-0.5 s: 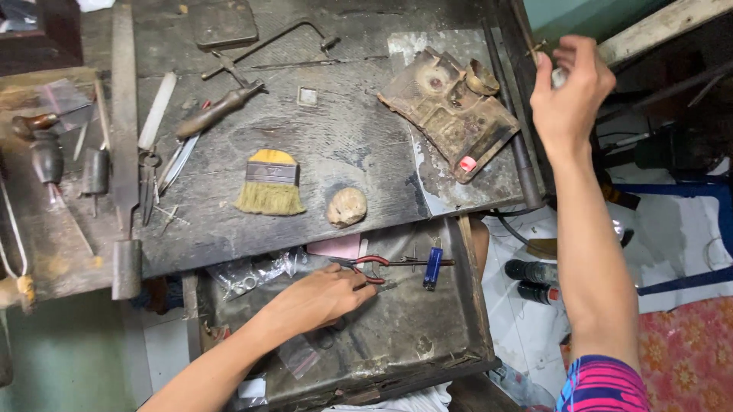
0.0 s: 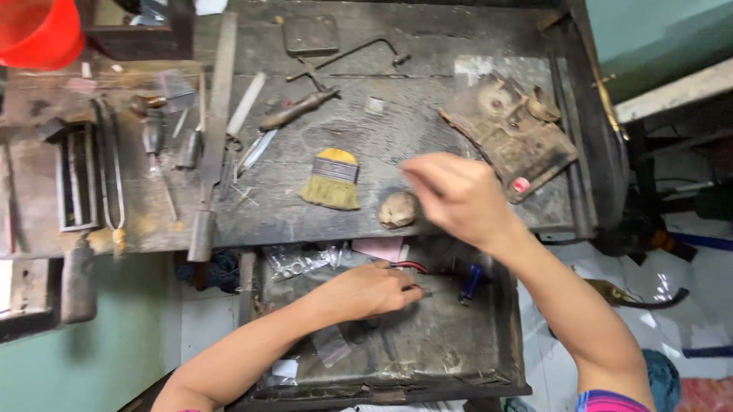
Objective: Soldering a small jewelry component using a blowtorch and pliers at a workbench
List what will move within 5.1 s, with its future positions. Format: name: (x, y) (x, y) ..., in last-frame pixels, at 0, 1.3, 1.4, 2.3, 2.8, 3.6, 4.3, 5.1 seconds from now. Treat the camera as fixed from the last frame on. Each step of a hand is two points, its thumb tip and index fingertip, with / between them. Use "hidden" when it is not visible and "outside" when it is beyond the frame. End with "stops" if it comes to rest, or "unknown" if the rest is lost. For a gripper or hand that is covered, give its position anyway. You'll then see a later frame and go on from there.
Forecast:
metal tweezers: (257, 150) (461, 235) (480, 243) (547, 221) (535, 206) (507, 192) (474, 210) (458, 205)
wide metal ring: (520, 184) (520, 184) (520, 184) (520, 184) (520, 184) (484, 175) (450, 199) (435, 194)
left hand: (395, 299)/(408, 297) (389, 314)/(406, 313) (390, 317)/(407, 315) (389, 323)/(405, 323) (389, 322)/(404, 320) (387, 319)/(402, 319) stops
right hand: (410, 175)/(401, 171) (467, 234)/(468, 231) (456, 242)/(459, 235) (540, 223)/(546, 215) (532, 208)/(541, 207) (514, 202)/(518, 209) (487, 219)/(490, 228) (471, 214)/(475, 224)

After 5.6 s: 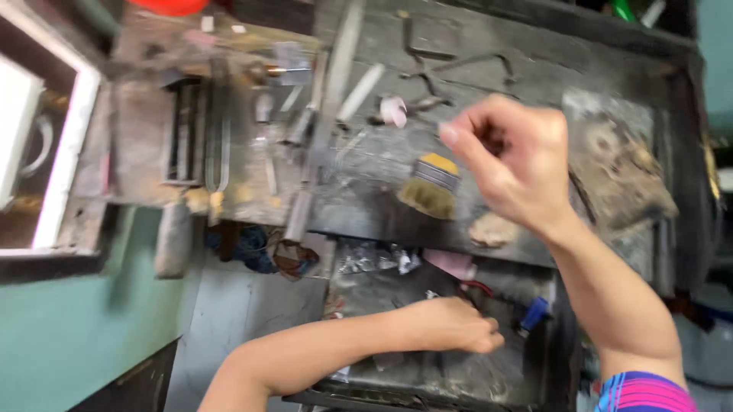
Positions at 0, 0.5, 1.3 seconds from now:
left hand: (473, 335)/(479, 339) (485, 320)/(482, 325) (478, 326)/(475, 331)
right hand: (445, 127)/(462, 147) outside outside

